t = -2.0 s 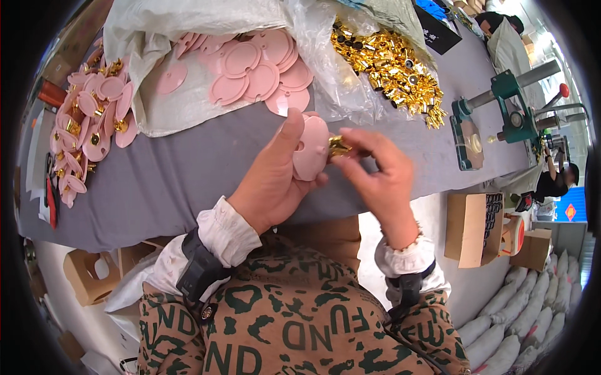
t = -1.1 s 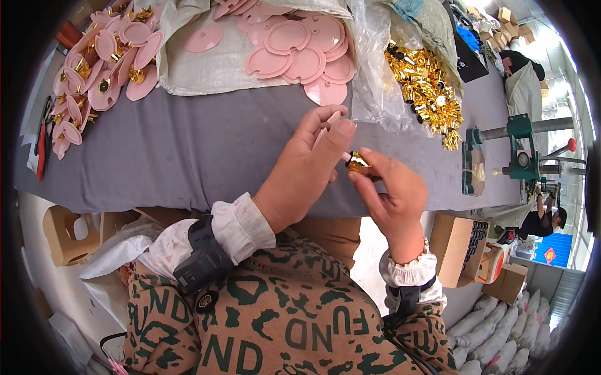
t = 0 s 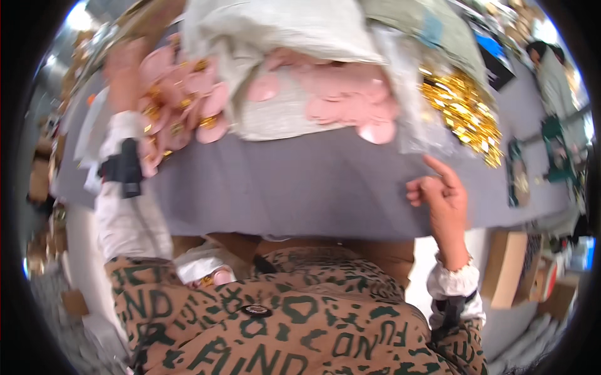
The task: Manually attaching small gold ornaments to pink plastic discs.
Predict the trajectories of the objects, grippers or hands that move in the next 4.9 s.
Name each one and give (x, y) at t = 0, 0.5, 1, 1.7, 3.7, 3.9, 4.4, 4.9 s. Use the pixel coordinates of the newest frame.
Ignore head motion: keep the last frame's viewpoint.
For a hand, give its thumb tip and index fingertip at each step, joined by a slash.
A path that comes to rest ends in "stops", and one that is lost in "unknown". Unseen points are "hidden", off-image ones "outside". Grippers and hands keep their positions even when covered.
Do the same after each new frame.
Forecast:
small stack of pink plastic discs: hidden (354, 165) (397, 180) (288, 105) (383, 166) (372, 175) hidden hidden
stack of pink plastic discs: (332, 87) (332, 87) (332, 87) (332, 87) (332, 87) (332, 87) (332, 87) (352, 124)
small gold knob: hidden hidden (435, 171) (308, 121) hidden hidden hidden hidden
small gold knob: hidden hidden hidden hidden (400, 181) (381, 177) (187, 60) (201, 65)
left hand: (138, 59)/(138, 41) (330, 131)/(356, 131) (387, 145)/(406, 158) (290, 118)/(293, 93) (390, 167)/(390, 152) (391, 190)/(373, 144) (215, 50)/(191, 28) (356, 135)/(357, 99)
right hand: (423, 179)/(423, 157) (454, 146)/(459, 138) (435, 180)/(444, 163) (407, 176)/(414, 154) (396, 194)/(403, 182) (385, 186)/(391, 170) (370, 92)/(384, 72) (380, 136)/(388, 101)

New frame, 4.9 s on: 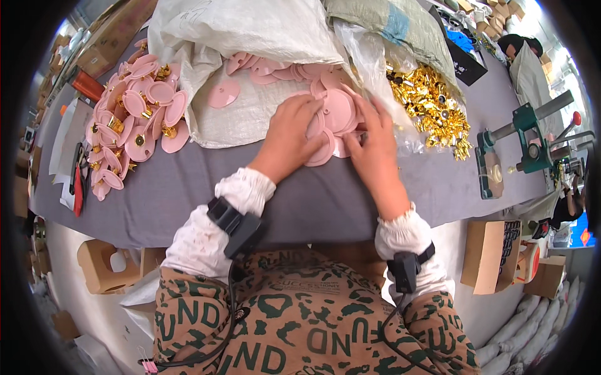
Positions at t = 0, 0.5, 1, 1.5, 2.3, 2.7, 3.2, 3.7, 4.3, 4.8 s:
stack of pink plastic discs: (316, 127) (290, 143) (307, 186) (267, 171) (338, 186) (341, 191) (225, 119) (158, 96) (359, 181) (354, 184)
small gold knob: (390, 165) (390, 165) (390, 165) (392, 166) (394, 167) (366, 193) (257, 126) hidden hidden hidden
small gold knob: hidden hidden hidden hidden hidden hidden hidden hidden (433, 143) (374, 189)
left hand: (321, 137)/(321, 100) (295, 150)/(285, 112) (293, 167)/(316, 155) (240, 150)/(267, 138) (329, 161)/(350, 160) (352, 171)/(354, 166) (243, 128)/(237, 102) (144, 80)/(162, 73) (353, 144)/(369, 154) (338, 146)/(361, 159)
right hand: (346, 137)/(354, 101) (329, 166)/(325, 156) (325, 176)/(326, 161) (321, 131)/(324, 97) (390, 174)/(393, 158) (371, 199)/(372, 183) (358, 194)/(362, 168) (433, 162)/(436, 153) (435, 145)/(436, 140) (379, 200)/(380, 195)

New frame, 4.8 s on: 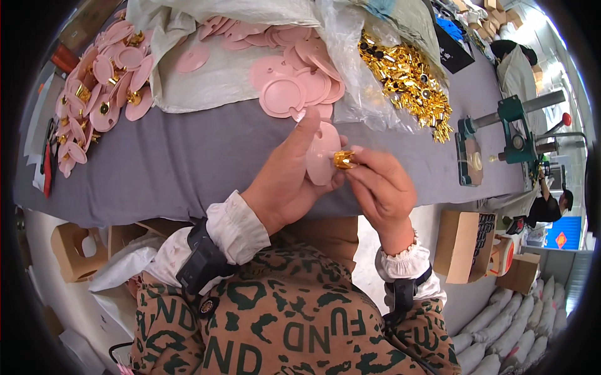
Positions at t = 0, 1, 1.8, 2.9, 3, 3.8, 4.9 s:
stack of pink plastic discs: (321, 153) (309, 120) hidden (318, 136) (317, 137) (256, 95) (254, 112)
small gold knob: (344, 159) (339, 145) hidden hidden hidden hidden hidden
small gold knob: hidden hidden hidden hidden hidden (407, 117) (274, 124)
left hand: (305, 108)/(331, 126) (329, 119)/(330, 107) unknown
right hand: (350, 172)/(351, 166) (345, 159)/(344, 151) (401, 123)/(401, 115) (330, 158)/(337, 140) (326, 157)/(330, 140) (404, 123)/(410, 113) (311, 159)/(317, 129)

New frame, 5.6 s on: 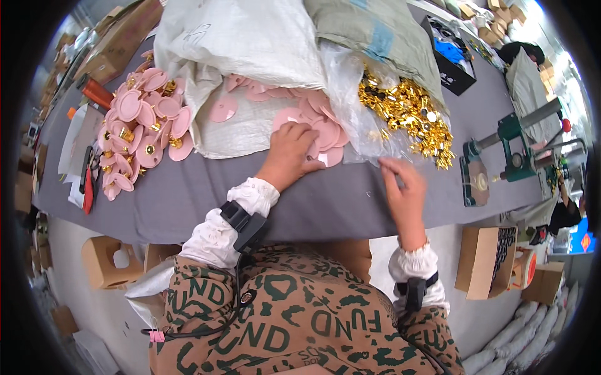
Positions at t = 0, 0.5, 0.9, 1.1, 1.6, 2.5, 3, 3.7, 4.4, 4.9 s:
stack of pink plastic discs: hidden hidden (336, 148) (344, 168) (329, 179) (317, 192) (334, 206) (339, 195) (323, 205) (91, 100)
pink notched plastic disc: (223, 110) (223, 110) (223, 110) (221, 99) (235, 117) hidden hidden hidden hidden hidden
small gold knob: hidden hidden hidden hidden hidden hidden hidden (360, 199) (339, 209) hidden
left hand: (320, 167)/(318, 134) (300, 137)/(295, 104) (281, 161)/(285, 134) (229, 103)/(223, 85) (240, 126)/(236, 107) (303, 175)/(327, 172) (333, 191)/(348, 185) (346, 191)/(349, 165) (333, 231)/(331, 176) (111, 89)/(95, 85)
right hand: (386, 167)/(383, 160) (322, 150)/(315, 141) (343, 156)/(342, 145) (348, 175)/(350, 165) (336, 181)/(335, 172) (336, 178)/(331, 158) (375, 181)/(372, 165) (365, 207)/(361, 195) (338, 212)/(332, 194) (387, 191)/(386, 181)

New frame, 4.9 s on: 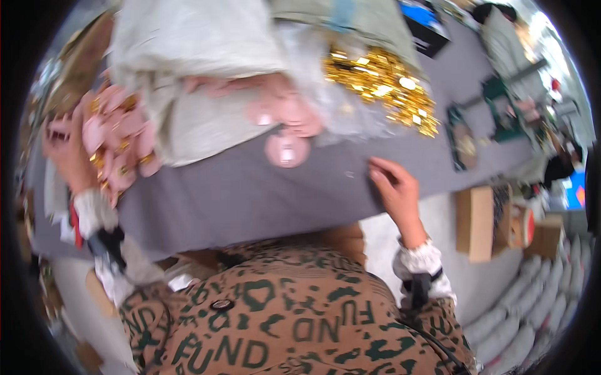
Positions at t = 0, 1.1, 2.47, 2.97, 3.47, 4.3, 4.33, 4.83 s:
stack of pink plastic discs: (60, 129) (326, 182) hidden (325, 176) (340, 192) (334, 198) (333, 197) (328, 192)
small gold knob: hidden hidden (413, 123) (406, 133) (363, 186) (370, 199) (369, 197) (348, 193)
left hand: (77, 114)/(63, 113) (310, 151)/(336, 151) (80, 103)/(73, 114) (307, 146)/(334, 144) (335, 156)/(354, 160) (333, 180)/(336, 183) (333, 179)/(338, 181) (345, 208)/(337, 164)
right hand: (375, 174)/(373, 162) (351, 178)/(354, 168) (411, 128)/(415, 126) (409, 138)/(407, 130) (372, 183)/(366, 181) (369, 195)/(366, 191) (369, 194)/(366, 190) (346, 193)/(340, 183)

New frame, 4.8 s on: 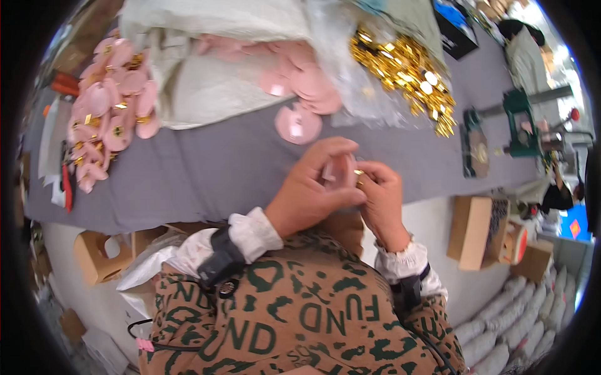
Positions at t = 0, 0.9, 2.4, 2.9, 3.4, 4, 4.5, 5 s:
stack of pink plastic discs: (340, 173) (323, 157) (305, 155) hidden hidden hidden hidden hidden
stack of pink plastic discs: (312, 86) (312, 86) (312, 86) (321, 88) (338, 140) (345, 131) (349, 123) (372, 135)
pink notched plastic disc: (298, 124) (298, 124) (298, 124) (298, 124) (301, 124) (324, 153) (322, 149) hidden
pink notched plastic disc: (275, 82) (275, 82) (275, 82) (275, 82) (275, 82) (289, 83) (306, 144) (309, 155)
left hand: (357, 192)/(353, 145) (293, 110)/(338, 125) (301, 141)/(316, 127) (183, 62)/(165, 46) (314, 141)/(308, 107) (284, 84)/(276, 54) (306, 127)/(313, 119) (314, 151)/(319, 114)
right hand: (356, 177)/(351, 166) (442, 158)/(446, 150) (312, 174)/(314, 153) (336, 107)/(330, 83) (351, 140)/(344, 127) (359, 135)/(364, 118) (363, 133)/(364, 107) (384, 137)/(373, 115)

